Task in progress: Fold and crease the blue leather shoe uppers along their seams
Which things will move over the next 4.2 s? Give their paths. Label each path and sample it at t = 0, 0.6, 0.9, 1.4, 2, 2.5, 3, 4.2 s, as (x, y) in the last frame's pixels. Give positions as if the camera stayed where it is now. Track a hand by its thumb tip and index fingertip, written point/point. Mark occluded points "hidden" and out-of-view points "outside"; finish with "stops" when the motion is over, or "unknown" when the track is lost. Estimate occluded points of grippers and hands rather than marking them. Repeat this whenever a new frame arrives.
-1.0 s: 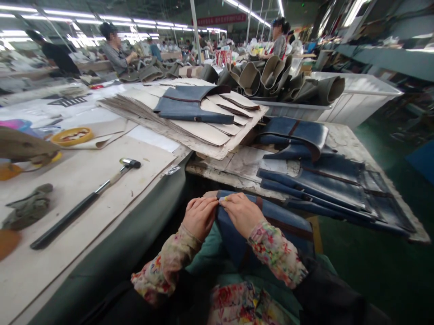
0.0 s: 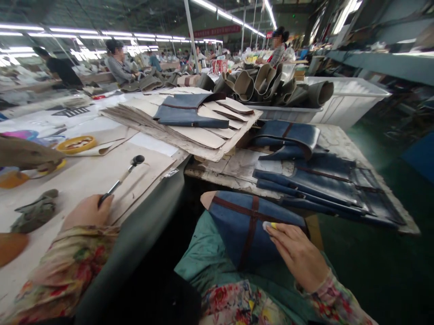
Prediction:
black-handled mallet: (148, 212) (221, 233) (217, 226) (235, 228) (244, 230) (237, 233) (110, 187) (90, 193)
small grey creasing tool: (269, 226) (275, 229) (275, 229) (283, 234) (287, 239) (284, 239) (314, 237) (270, 151)
blue leather shoe upper: (252, 226) (254, 225) (254, 223) (255, 223) (257, 224) (253, 222) (252, 224) (202, 160)
right hand: (273, 238)/(264, 227) (281, 242)/(272, 230) (282, 243)/(274, 231) (291, 251)/(281, 235) (294, 254)/(286, 238) (291, 258)/(285, 240) (310, 247)/(305, 235) (246, 159)/(246, 155)

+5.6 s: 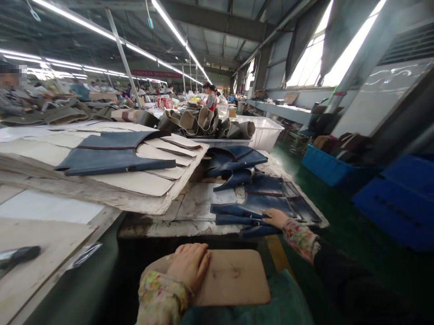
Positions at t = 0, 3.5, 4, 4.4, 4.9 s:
small grey creasing tool: hidden (290, 170) (206, 210) (271, 253) (279, 288)
blue leather shoe upper: hidden (189, 165) (195, 234) (222, 279) (224, 284)
left hand: (208, 254)/(209, 248) (14, 274)/(36, 253) (135, 311)/(137, 294) (134, 285)/(135, 270) (227, 288)/(237, 265)

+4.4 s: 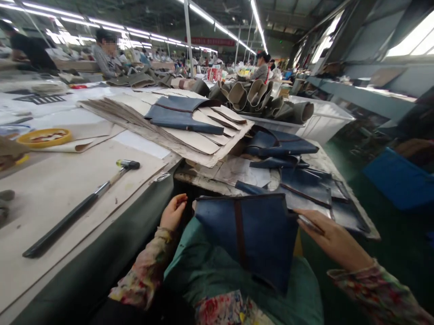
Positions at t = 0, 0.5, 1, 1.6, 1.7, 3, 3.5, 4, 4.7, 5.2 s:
small grey creasing tool: (307, 221) (304, 251) (309, 260) (313, 256) (316, 247) (255, 224) (258, 228) (255, 227) (251, 222) (247, 217)
left hand: (190, 203)/(189, 196) (259, 228)/(271, 217) (264, 241)/(275, 233) (289, 251)/(293, 238) (295, 251)/(296, 238) (244, 233)/(250, 221) (238, 240)/(245, 226) (239, 227)/(242, 222) (240, 232)/(246, 224) (230, 228)/(236, 218)
right hand: (301, 223)/(293, 210) (297, 251)/(293, 243) (303, 259)/(299, 244) (306, 251)/(299, 237) (312, 252)/(307, 235) (259, 234)/(253, 222) (262, 237)/(255, 226) (259, 231)/(252, 225) (256, 229)/(250, 221) (254, 227)/(247, 219)

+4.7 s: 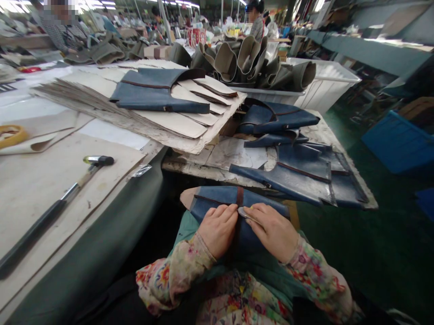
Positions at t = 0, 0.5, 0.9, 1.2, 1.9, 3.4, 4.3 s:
black-handled mallet: (60, 206) (60, 206) (60, 206) (60, 206) (60, 206) (198, 246) (191, 246)
small grey creasing tool: (243, 212) (239, 209) (218, 207) (201, 200) (239, 215) (263, 228) (268, 232)
left hand: (233, 224)/(239, 215) (221, 222)/(228, 210) (209, 218)/(215, 206) (194, 212)/(198, 201) (188, 213)/(191, 202) (197, 250)/(196, 255) (191, 252)/(193, 250)
right hand: (249, 220)/(243, 211) (247, 219)/(238, 211) (223, 215)/(217, 209) (205, 208)/(201, 204) (248, 227)/(240, 218) (270, 244)/(264, 229) (276, 250)/(270, 234)

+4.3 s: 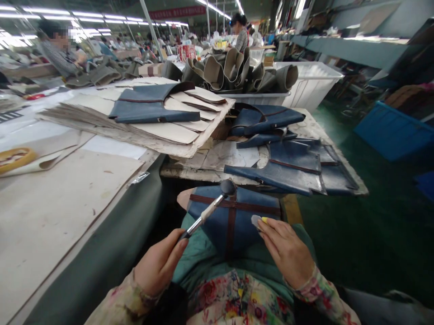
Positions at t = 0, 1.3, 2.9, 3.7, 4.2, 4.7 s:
black-handled mallet: (186, 236) (216, 230) (63, 208) stops
small grey creasing tool: (257, 220) (262, 226) (287, 213) (213, 93) hidden hidden
blue leather shoe upper: (232, 217) (233, 216) (236, 214) (128, 179) (220, 127) (268, 100)
left hand: (187, 243)/(190, 243) (218, 234)/(214, 239) (79, 210)/(75, 203) unknown
right hand: (264, 235)/(258, 223) (270, 243)/(264, 228) (280, 224)/(275, 216) (156, 126)/(198, 156) unknown

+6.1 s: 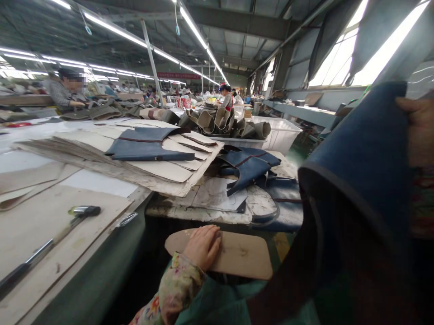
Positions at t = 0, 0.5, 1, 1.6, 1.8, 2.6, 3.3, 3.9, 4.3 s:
small grey creasing tool: hidden (309, 47) (227, 159) (278, 234) (274, 240) (274, 283) (278, 291) hidden hidden
blue leather shoe upper: hidden (225, 181) (165, 201) (207, 283) (217, 282) (235, 272) (237, 274) (229, 254) (229, 250)

